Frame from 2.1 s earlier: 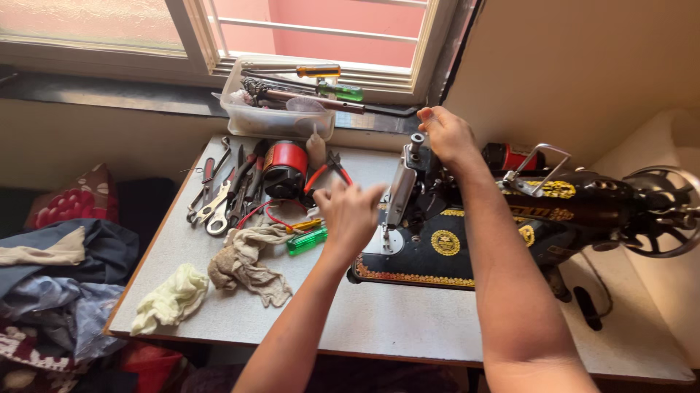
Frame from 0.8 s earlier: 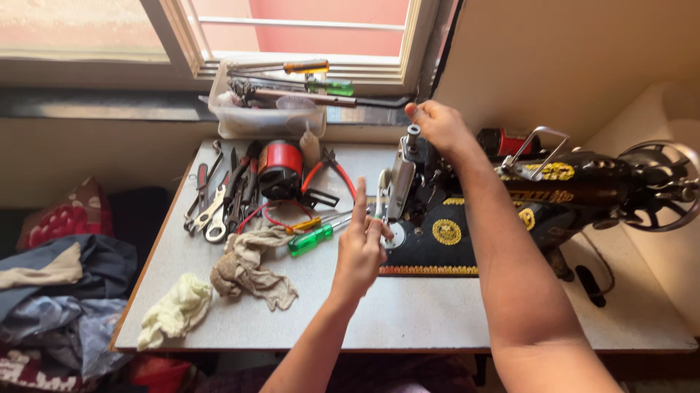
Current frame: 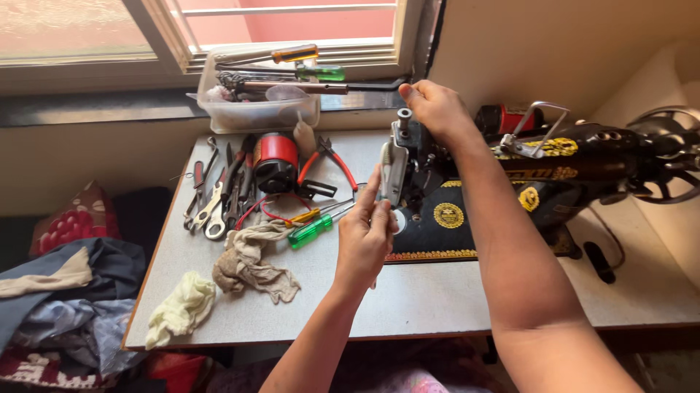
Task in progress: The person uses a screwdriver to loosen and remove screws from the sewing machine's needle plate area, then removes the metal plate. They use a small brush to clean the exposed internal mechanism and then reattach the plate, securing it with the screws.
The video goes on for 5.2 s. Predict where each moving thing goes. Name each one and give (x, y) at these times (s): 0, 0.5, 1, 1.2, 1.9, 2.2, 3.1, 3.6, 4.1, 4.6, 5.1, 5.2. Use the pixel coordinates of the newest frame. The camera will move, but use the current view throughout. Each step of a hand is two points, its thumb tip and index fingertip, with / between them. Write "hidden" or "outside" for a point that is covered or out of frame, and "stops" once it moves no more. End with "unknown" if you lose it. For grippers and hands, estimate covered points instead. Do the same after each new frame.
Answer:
white and green toothbrush: (382, 205) (382, 248) (363, 211) (360, 196) (341, 201) (334, 212) (353, 201) (352, 214) (357, 214) (365, 207) (344, 217) (349, 217)
left hand: (383, 215)/(378, 181) (378, 233)/(376, 212) (360, 213)/(377, 178) (353, 205)/(372, 175) (344, 200)/(358, 193) (343, 213)/(359, 205) (373, 200)/(372, 195) (372, 213)/(359, 219) (373, 212)/(363, 215) (376, 209)/(376, 199) (360, 213)/(361, 203) (358, 214)/(360, 203)
right hand: (404, 87)/(412, 99) (400, 89)/(411, 95) (402, 90)/(411, 101) (399, 90)/(410, 105) (400, 88)/(408, 104) (402, 89)/(408, 105) (396, 89)/(408, 105) (398, 90)/(402, 108) stops

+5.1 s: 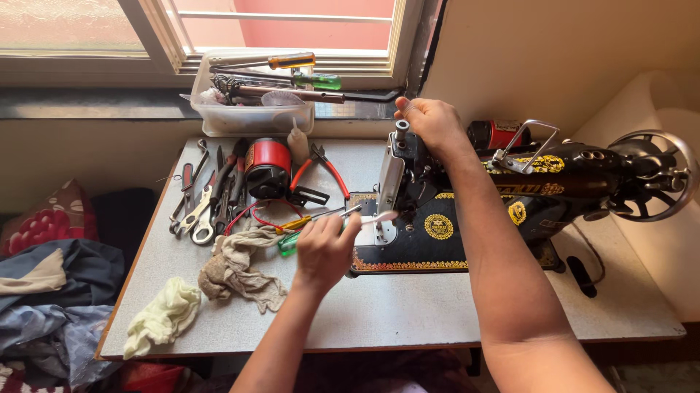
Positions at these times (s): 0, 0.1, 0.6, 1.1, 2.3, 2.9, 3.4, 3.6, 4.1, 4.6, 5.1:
white and green toothbrush: (343, 227) (348, 227) (330, 256) (336, 237) (333, 216) (341, 217) (326, 227) (324, 186) (345, 222) (342, 219) (348, 202)
left hand: (360, 224)/(361, 213) (357, 224)/(360, 214) (346, 250)/(342, 250) (352, 234)/(365, 222) (335, 213)/(343, 212) (352, 213)/(354, 218) (328, 232)/(334, 234) (329, 181)/(336, 183) (359, 216)/(368, 214) (355, 207)/(361, 202) (368, 182)/(380, 165)
right hand: (401, 98)/(404, 119) (399, 100)/(403, 123) (400, 102)/(405, 121) (401, 100)/(404, 122) (405, 100)/(406, 122) (407, 100)/(408, 121) (403, 99)/(406, 120) (403, 102)/(404, 113) (403, 103)/(412, 101) (398, 104)/(409, 104) (408, 99)/(419, 92)

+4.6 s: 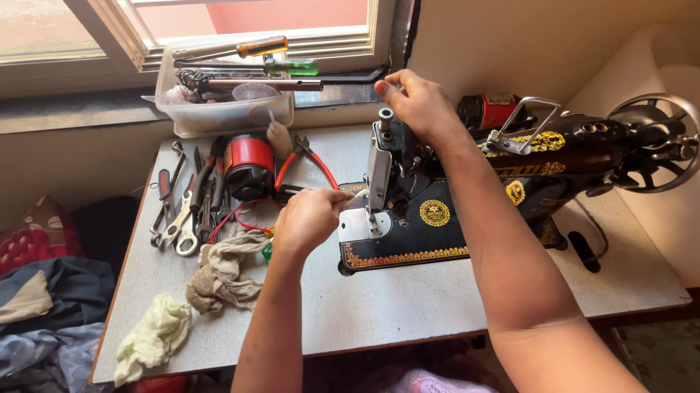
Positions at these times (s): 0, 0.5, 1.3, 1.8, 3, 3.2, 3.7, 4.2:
white and green toothbrush: (330, 213) (325, 202) (330, 213) (340, 236) (332, 274) (343, 261) (302, 279) (296, 287)
left hand: (342, 201)/(348, 194) (351, 175)/(363, 155) (355, 199)/(364, 183) (346, 230)/(348, 213) (337, 248)/(343, 232) (342, 239)/(345, 225) (313, 261)/(319, 239) (291, 221)/(290, 216)
right hand: (376, 85)/(390, 83) (387, 78)/(399, 69) (397, 84)/(410, 60) (396, 83)/(410, 59) (413, 215)/(413, 211) (403, 200)/(407, 210) (405, 192)/(407, 205) (414, 186)/(411, 196)

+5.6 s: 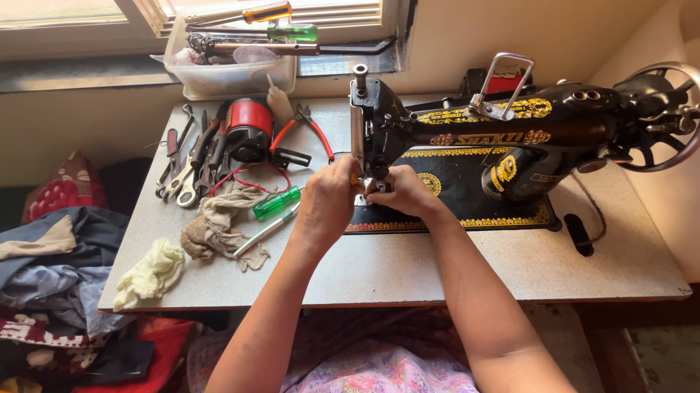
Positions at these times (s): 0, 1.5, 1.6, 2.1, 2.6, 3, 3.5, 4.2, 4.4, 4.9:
small yellow-handled screwdriver: (357, 180) (355, 176) (357, 178) (354, 178) (353, 179) (358, 185) (354, 191) (350, 187) (350, 188) (349, 202)
left hand: (358, 184)/(353, 171) (356, 174)/(352, 162) (358, 171)/(350, 165) (358, 174)/(347, 177) (348, 170)/(345, 163) (370, 178)/(346, 178) (350, 184)/(346, 178) (360, 188)/(344, 180) (361, 190)/(342, 169) (363, 209)/(337, 203)

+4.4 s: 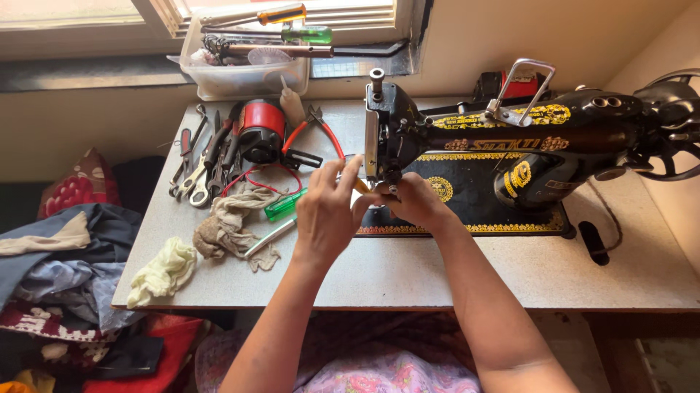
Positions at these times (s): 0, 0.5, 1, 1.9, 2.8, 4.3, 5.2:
small yellow-handled screwdriver: (364, 189) (362, 203) (290, 211) (313, 204) (314, 205) (313, 206) (327, 175)
left hand: (376, 192)/(357, 170) (377, 210)/(351, 204) (288, 211)/(281, 210) (313, 211)/(306, 201) (312, 214)/(304, 203) (312, 214)/(305, 204) (327, 178)/(324, 170)
right hand: (377, 202)/(375, 195) (377, 201)/(375, 197) (379, 204)/(384, 200) (380, 199)/(387, 193) (380, 203)/(390, 199) (381, 204)/(391, 200) (380, 205)/(381, 200)

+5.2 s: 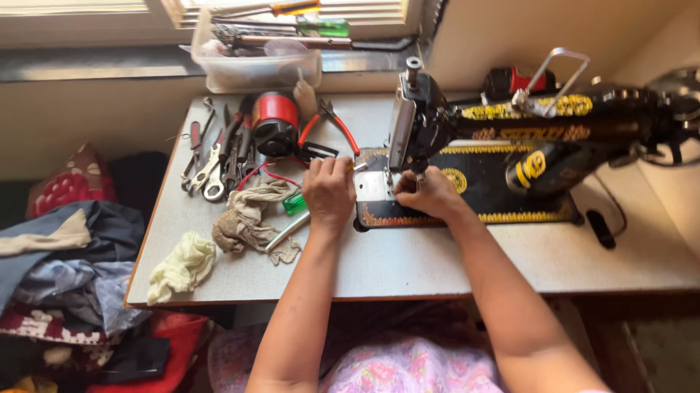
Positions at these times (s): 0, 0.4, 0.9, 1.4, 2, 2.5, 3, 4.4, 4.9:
small yellow-handled screwdriver: (351, 166) (354, 167) (351, 167) (352, 162) (348, 165) (349, 165) (350, 165) (368, 127) (389, 117)
left hand: (351, 169)/(348, 161) (351, 171)/(349, 164) (350, 172)/(347, 163) (348, 168)/(345, 160) (347, 169)/(345, 160) (347, 171)/(345, 162) (347, 170)/(345, 162) (368, 123)/(362, 112) (389, 118)/(390, 105)
right hand: (399, 196)/(400, 192) (398, 199)/(408, 192) (402, 202)/(402, 195) (416, 189)/(417, 188) (472, 168)/(471, 164) (474, 182)/(479, 179) (480, 166)/(479, 165) (404, 136)/(398, 128) (396, 130)/(387, 128)

